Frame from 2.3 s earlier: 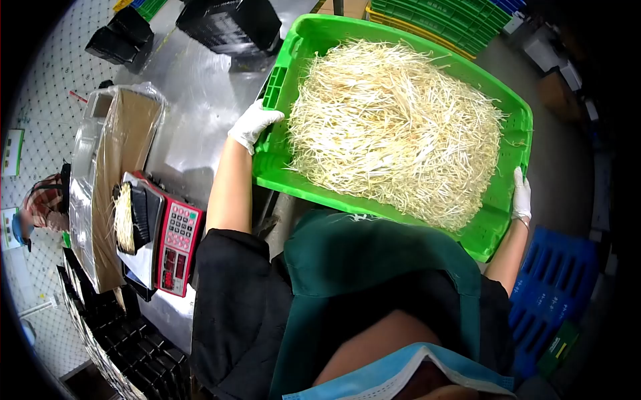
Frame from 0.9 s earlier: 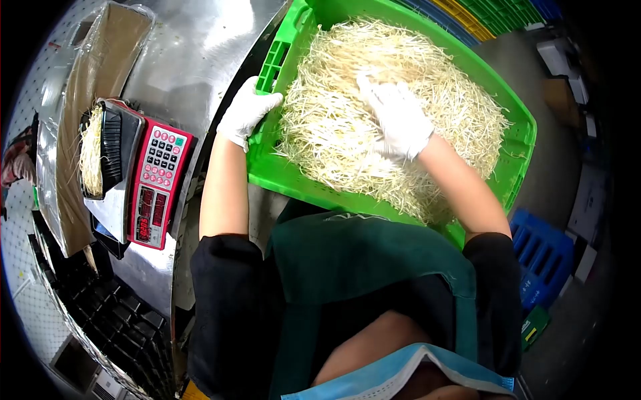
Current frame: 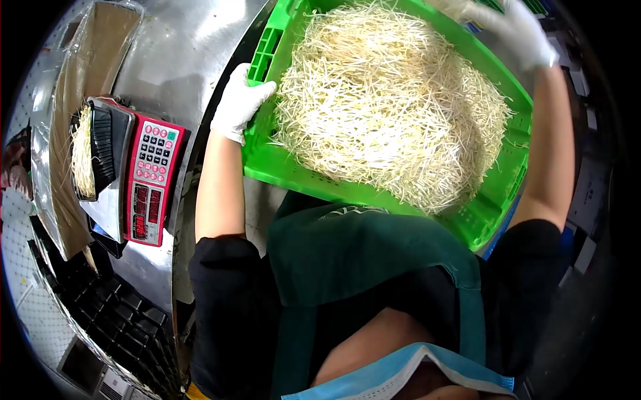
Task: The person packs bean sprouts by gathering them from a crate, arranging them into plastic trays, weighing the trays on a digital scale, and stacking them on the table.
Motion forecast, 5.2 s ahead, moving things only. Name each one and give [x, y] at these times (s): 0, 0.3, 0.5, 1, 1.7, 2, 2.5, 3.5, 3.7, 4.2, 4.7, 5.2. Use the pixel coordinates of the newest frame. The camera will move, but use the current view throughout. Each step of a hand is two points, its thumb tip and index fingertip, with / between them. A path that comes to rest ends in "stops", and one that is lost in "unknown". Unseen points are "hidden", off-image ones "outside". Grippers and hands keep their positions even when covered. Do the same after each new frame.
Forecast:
small clump of bean sprouts: hidden hidden hidden hidden hidden hidden hidden [527, 46] [492, 8] [456, 16] hidden hidden
left hand: [273, 83]/[266, 70] [352, 135]/[355, 87] [366, 146]/[367, 115] [327, 119]/[327, 85] [323, 71]/[326, 72] [336, 154]/[355, 141] [333, 135]/[350, 107] [327, 133]/[330, 124] [312, 126]/[320, 118] [324, 122]/[313, 99] [357, 85]/[358, 62] [357, 100]/[354, 56]
right hand: [463, 17]/outside [383, 171]/[383, 126] [395, 139]/[391, 109] [437, 110]/[433, 86] [419, 79]/[412, 69] [377, 185]/[373, 154] [360, 159]/[366, 120] [503, 18]/[492, 2] outside [375, 115]/[376, 57] [430, 96]/[421, 53] [390, 95]/[396, 58]

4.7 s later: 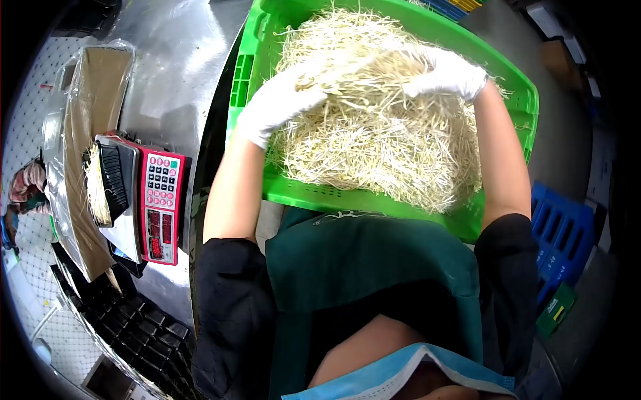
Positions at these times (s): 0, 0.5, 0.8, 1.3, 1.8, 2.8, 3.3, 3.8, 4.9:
left hand: [326, 95]/[327, 71] [331, 109]/[320, 67] [319, 187]/[326, 174] [318, 180]/[318, 164] [309, 118]/[305, 82] [293, 86]/[276, 65] [288, 98]/[301, 75] [283, 176]/[273, 122] [344, 85]/[334, 32]
right hand: [406, 91]/[392, 49] [364, 97]/[366, 59] [383, 181]/[367, 152] [391, 204]/[374, 172] [363, 98]/[353, 66] [426, 59]/[420, 39] [400, 92]/[397, 58] [390, 70]/[395, 38] [331, 87]/[340, 65]

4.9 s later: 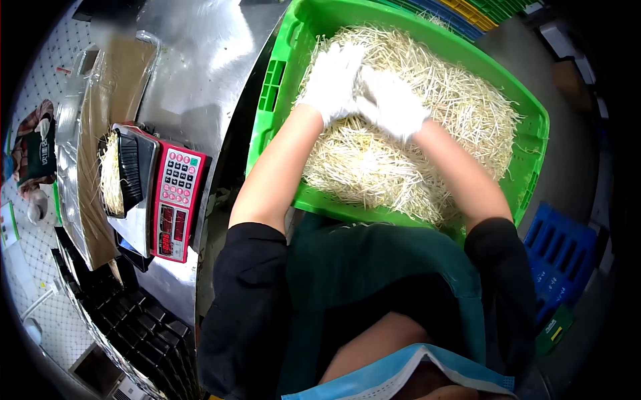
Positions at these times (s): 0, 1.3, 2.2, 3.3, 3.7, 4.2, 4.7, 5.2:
green plastic crate of bean sprouts: [399, 122] [427, 76] [421, 40] stops
left hand: [370, 100]/[365, 48] [302, 21]/[297, 15] [406, 21]/outside [389, 3]/outside [388, 11]/outside [369, 26]/[384, 0] [384, 20]/outside [388, 22]/[416, 11]
right hand: [358, 102]/[367, 81] [540, 145]/[541, 144] [413, 16]/outside outside [427, 12]/outside [416, 47]/[405, 1] [430, 12]/outside [422, 7]/outside

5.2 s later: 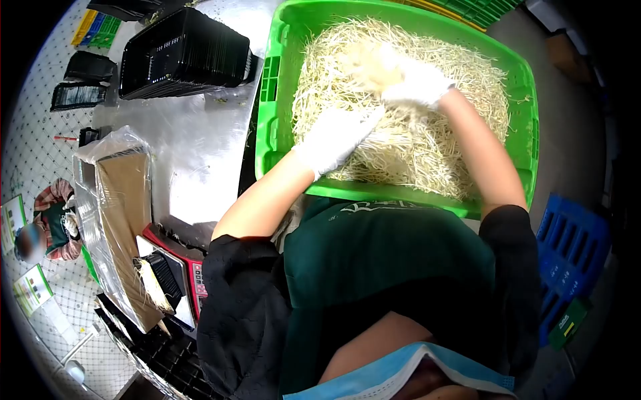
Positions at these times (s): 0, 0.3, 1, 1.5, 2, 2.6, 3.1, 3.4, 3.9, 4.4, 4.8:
large handful of bean sprouts: hidden hidden hidden hidden hidden hidden hidden hidden [378, 104] [452, 41] [411, 64]
left hand: [351, 134]/[380, 112] [341, 130]/[363, 101] [367, 120]/[356, 71] [320, 132]/[339, 91] [335, 139]/[349, 97] [328, 141]/[327, 91] [357, 173]/[355, 163] [357, 175]/[358, 162] [197, 225]/[197, 220] [160, 309]/[155, 323] [165, 306]/[169, 302]
right hand: [388, 99]/[387, 58] [367, 87]/[370, 68] [379, 120]/[383, 68] [437, 112]/[428, 73] [517, 89]/[524, 57] [508, 21]/[506, 7] [347, 128]/[361, 62] [360, 120]/[365, 59] [383, 113]/[371, 72] [457, 51]/[438, 22] [438, 65]/[390, 33]

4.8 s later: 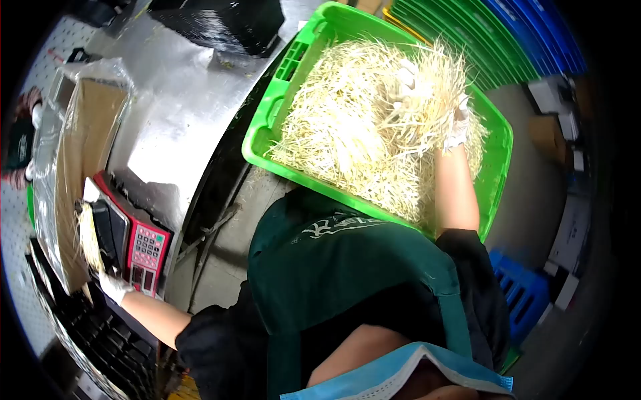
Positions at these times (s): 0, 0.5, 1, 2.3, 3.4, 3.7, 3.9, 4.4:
large handful of bean sprouts: [429, 96] [324, 22] [88, 228] [105, 216] [101, 224] [102, 221] [95, 232] [95, 242]
small tuft of bean sprouts: hidden hidden hidden hidden [112, 193] [112, 169] [154, 139] hidden
left hand: [96, 267]/[101, 264] [90, 258]/[77, 249] [74, 277]/[71, 263] [97, 249]/[78, 237] [86, 245]/[83, 228] [93, 247]/[80, 232] [84, 252]/[69, 240] [123, 292]/[118, 292]
right hand: [451, 105]/[422, 66] [296, 42]/[295, 9] [79, 242]/[66, 228] [153, 193]/[134, 186] [96, 213]/[88, 211] [97, 194]/[92, 190] [136, 143]/[131, 134] [161, 163]/[145, 161]

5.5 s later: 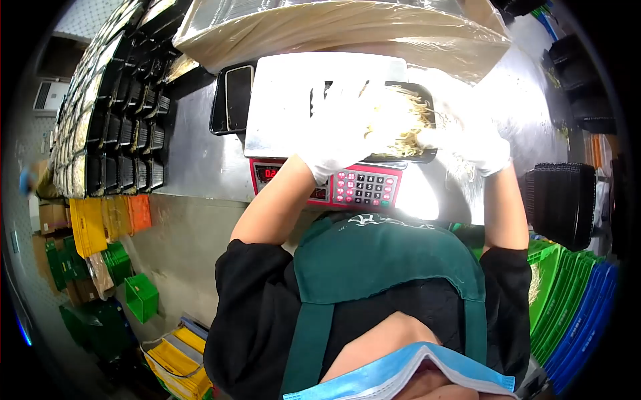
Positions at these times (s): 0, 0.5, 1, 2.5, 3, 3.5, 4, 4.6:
black plastic tray of bean sprouts: [375, 121] [370, 121] [372, 124] [350, 107] [343, 116] [360, 117] [341, 109] [331, 114]
clear plastic lid: hidden hidden hidden hidden [354, 137] [360, 118] [341, 109] [331, 114]
large handful of bean sprouts: [388, 120] [385, 121] [387, 124] [356, 106] [343, 115] [360, 117] [341, 109] [331, 114]
left hand: [379, 127]/[383, 95] [378, 139]/[371, 89] [381, 141]/[380, 91] [358, 156]/[334, 73] [290, 106]/[295, 96] [311, 80]/[308, 72] [297, 71]/[293, 48] [231, 113]/[248, 102]
right hand: [429, 118]/[426, 78] [410, 133]/[397, 103] [487, 128]/[485, 118] outside [409, 139]/[414, 69] [403, 78]/[404, 77] [367, 79]/[376, 43] [420, 95]/[419, 78]

